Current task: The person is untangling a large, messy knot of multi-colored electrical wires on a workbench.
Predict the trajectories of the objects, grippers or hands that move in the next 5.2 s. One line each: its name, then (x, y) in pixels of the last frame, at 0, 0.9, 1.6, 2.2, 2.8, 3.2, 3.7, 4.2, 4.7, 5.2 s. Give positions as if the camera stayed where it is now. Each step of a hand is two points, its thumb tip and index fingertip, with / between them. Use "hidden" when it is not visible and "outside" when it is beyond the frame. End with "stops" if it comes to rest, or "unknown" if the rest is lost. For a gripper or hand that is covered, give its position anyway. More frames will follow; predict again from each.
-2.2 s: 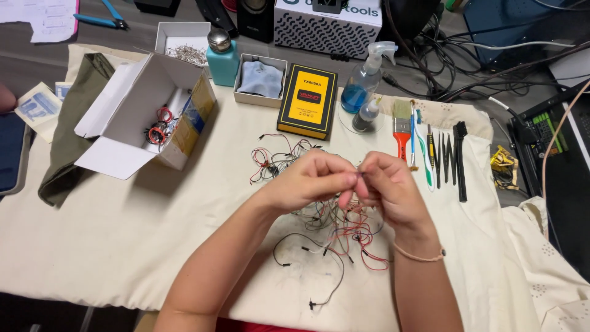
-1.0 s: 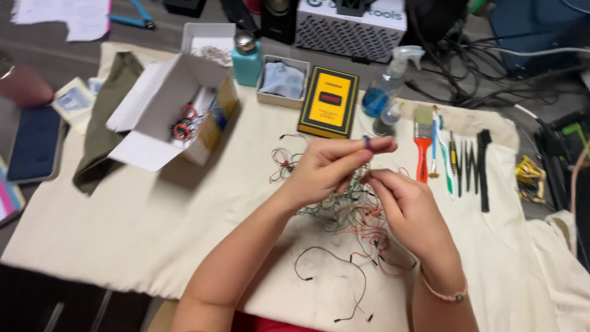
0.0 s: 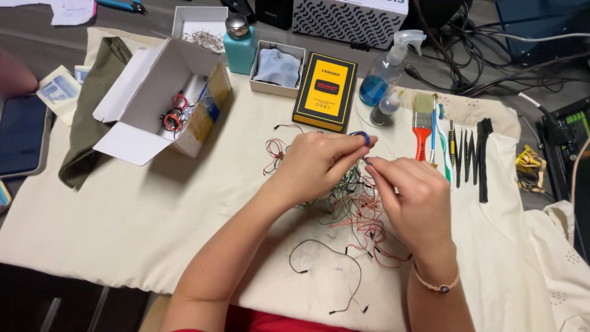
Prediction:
blue jumper wire: (361, 139) (365, 178) (355, 158) (357, 158) (369, 153) (371, 149) (355, 158) (363, 151) (352, 157) hidden
left hand: (366, 152)/(372, 147) (368, 166)/(365, 193) (357, 150)/(355, 165) (356, 128)/(362, 139) (358, 151)/(363, 145) (360, 149)/(365, 145) (360, 150)/(362, 149) (363, 150)/(368, 146) (357, 149)/(364, 147) (148, 83)/(149, 79)
right hand: (373, 166)/(368, 166) (360, 188)/(367, 176) (353, 162)/(360, 156) (357, 158)/(363, 152) (376, 146)/(369, 141) (366, 154)/(380, 134) (373, 157)/(379, 137) (371, 151)/(379, 142) (376, 151)/(365, 152) (327, 220)/(326, 215)

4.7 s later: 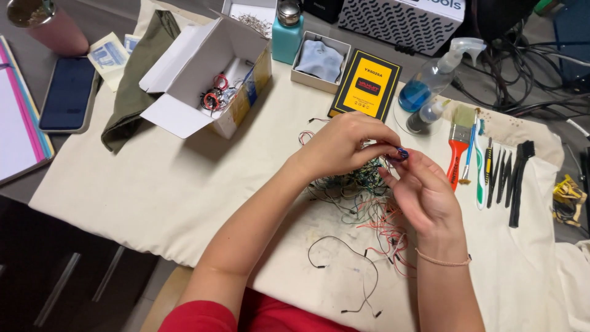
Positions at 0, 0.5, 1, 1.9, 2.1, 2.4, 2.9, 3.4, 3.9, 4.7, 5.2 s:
blue jumper wire: (401, 154) hidden hidden (213, 93) stops
black jumper wire: (348, 247) (348, 247) (337, 234) (434, 153) (395, 148) (402, 154) (431, 181) (408, 142) (445, 222) (417, 181) (413, 177)
left hand: (396, 149)/(404, 148) (197, 57)/(198, 54) (235, 52)/(224, 47) (413, 169)/(415, 181) (397, 142)/(408, 136) (404, 140)/(414, 138) (416, 198)/(423, 207) (413, 151)/(427, 142) (436, 236)/(442, 245) (404, 189)/(417, 191) (417, 180)/(413, 196)
right hand: (413, 154)/(402, 154) (353, 216)/(352, 210) (342, 233)/(345, 237) (463, 147)/(465, 145) (403, 161)/(400, 155) (408, 185)/(401, 176) (460, 162)/(445, 162) (411, 186)/(399, 180) (469, 197)/(468, 191) (423, 176)/(423, 170) (412, 179)/(414, 174)

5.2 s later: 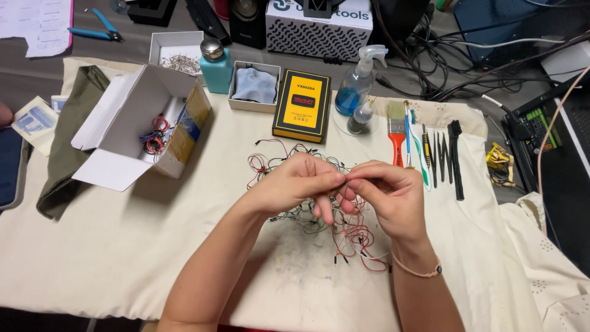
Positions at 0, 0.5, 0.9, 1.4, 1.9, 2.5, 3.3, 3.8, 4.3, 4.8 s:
black jumper wire: (345, 182) (341, 187) (337, 166) (343, 165) (342, 161) (344, 162) (347, 169) (345, 162) (348, 169) (339, 159)
left hand: (347, 184)/(348, 200) (336, 178)/(333, 201) (332, 161)/(343, 168) (337, 174)/(340, 162) (335, 164)/(338, 164) (333, 164)/(342, 159) (337, 171)/(347, 162) (336, 164)/(344, 156) (336, 166)/(344, 160) (319, 152)/(331, 147)
right hand: (347, 184)/(348, 178) (342, 188)/(346, 180) (346, 171)/(348, 161) (350, 162)/(360, 157) (344, 168)/(339, 154) (350, 165)/(356, 142) (356, 160)/(367, 151) (350, 163)/(348, 158) (350, 188)/(350, 182) (362, 154)/(352, 148)

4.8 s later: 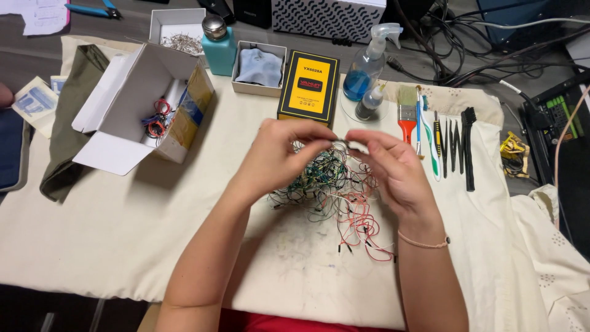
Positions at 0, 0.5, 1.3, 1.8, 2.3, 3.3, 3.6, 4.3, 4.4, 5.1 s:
black jumper wire: (344, 146) (149, 88) hidden hidden hidden hidden hidden hidden hidden hidden
pinkish-purple jumper wire: hidden hidden (350, 140) (347, 130) (349, 131) (343, 144) (368, 170) (355, 165) (367, 187) (355, 172)
left hand: (324, 137)/(336, 133) (140, 96)/(142, 85) (332, 152)/(335, 143) (304, 109)/(314, 109) (315, 120)/(322, 114) (349, 145)/(358, 136) (362, 178)/(375, 180) (341, 167)/(355, 171) (352, 201)/(369, 204) (346, 180)/(356, 192)
right hand: (369, 141)/(359, 134) (361, 151)/(354, 148) (373, 140)/(368, 136) (390, 137)/(384, 133) (377, 136)/(379, 106) (349, 167)/(339, 166) (376, 161)/(372, 169) (368, 164)/(361, 164) (382, 167)/(387, 163) (365, 163)/(363, 159)

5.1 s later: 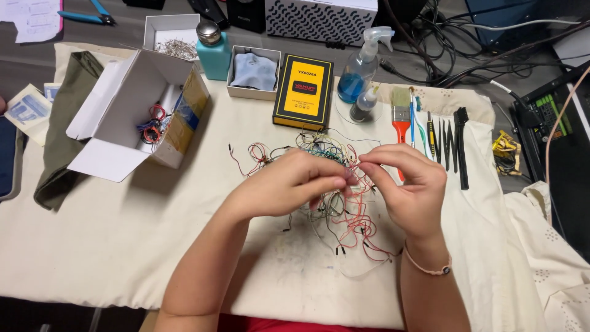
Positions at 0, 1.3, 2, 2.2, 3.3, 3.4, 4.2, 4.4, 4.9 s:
pinkish-purple jumper wire: (351, 172) (336, 163) (344, 154) (347, 157) (341, 159) (339, 157) (340, 156) (337, 154) (344, 158)
left hand: (343, 181)/(353, 192) (335, 154)/(334, 175) (334, 157)/(340, 148) (337, 157)/(343, 150) (332, 160)/(337, 163) (333, 159)/(338, 162) (328, 155)/(331, 153) (325, 151)/(329, 151) (335, 156)/(340, 155)
right hand: (361, 163)/(359, 159) (337, 167)/(339, 158) (353, 154)/(351, 148) (357, 149)/(351, 145) (338, 166)/(344, 147) (342, 157)/(346, 149) (344, 154)/(338, 153) (333, 173)/(337, 166) (355, 145)/(347, 154)

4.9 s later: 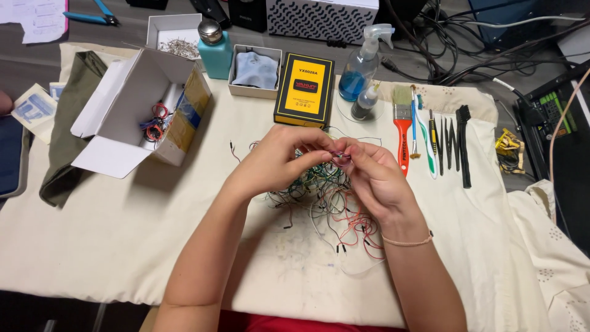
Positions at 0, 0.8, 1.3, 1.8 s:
pinkish-purple jumper wire: (340, 157) (141, 109) hidden hidden
left hand: (331, 154)/(336, 153) (131, 112)/(133, 110) (255, 138)/(245, 134) (305, 174)/(304, 163)
right hand: (352, 144)/(344, 153) (371, 146)/(358, 141) (384, 168)/(396, 147) (299, 178)/(336, 145)

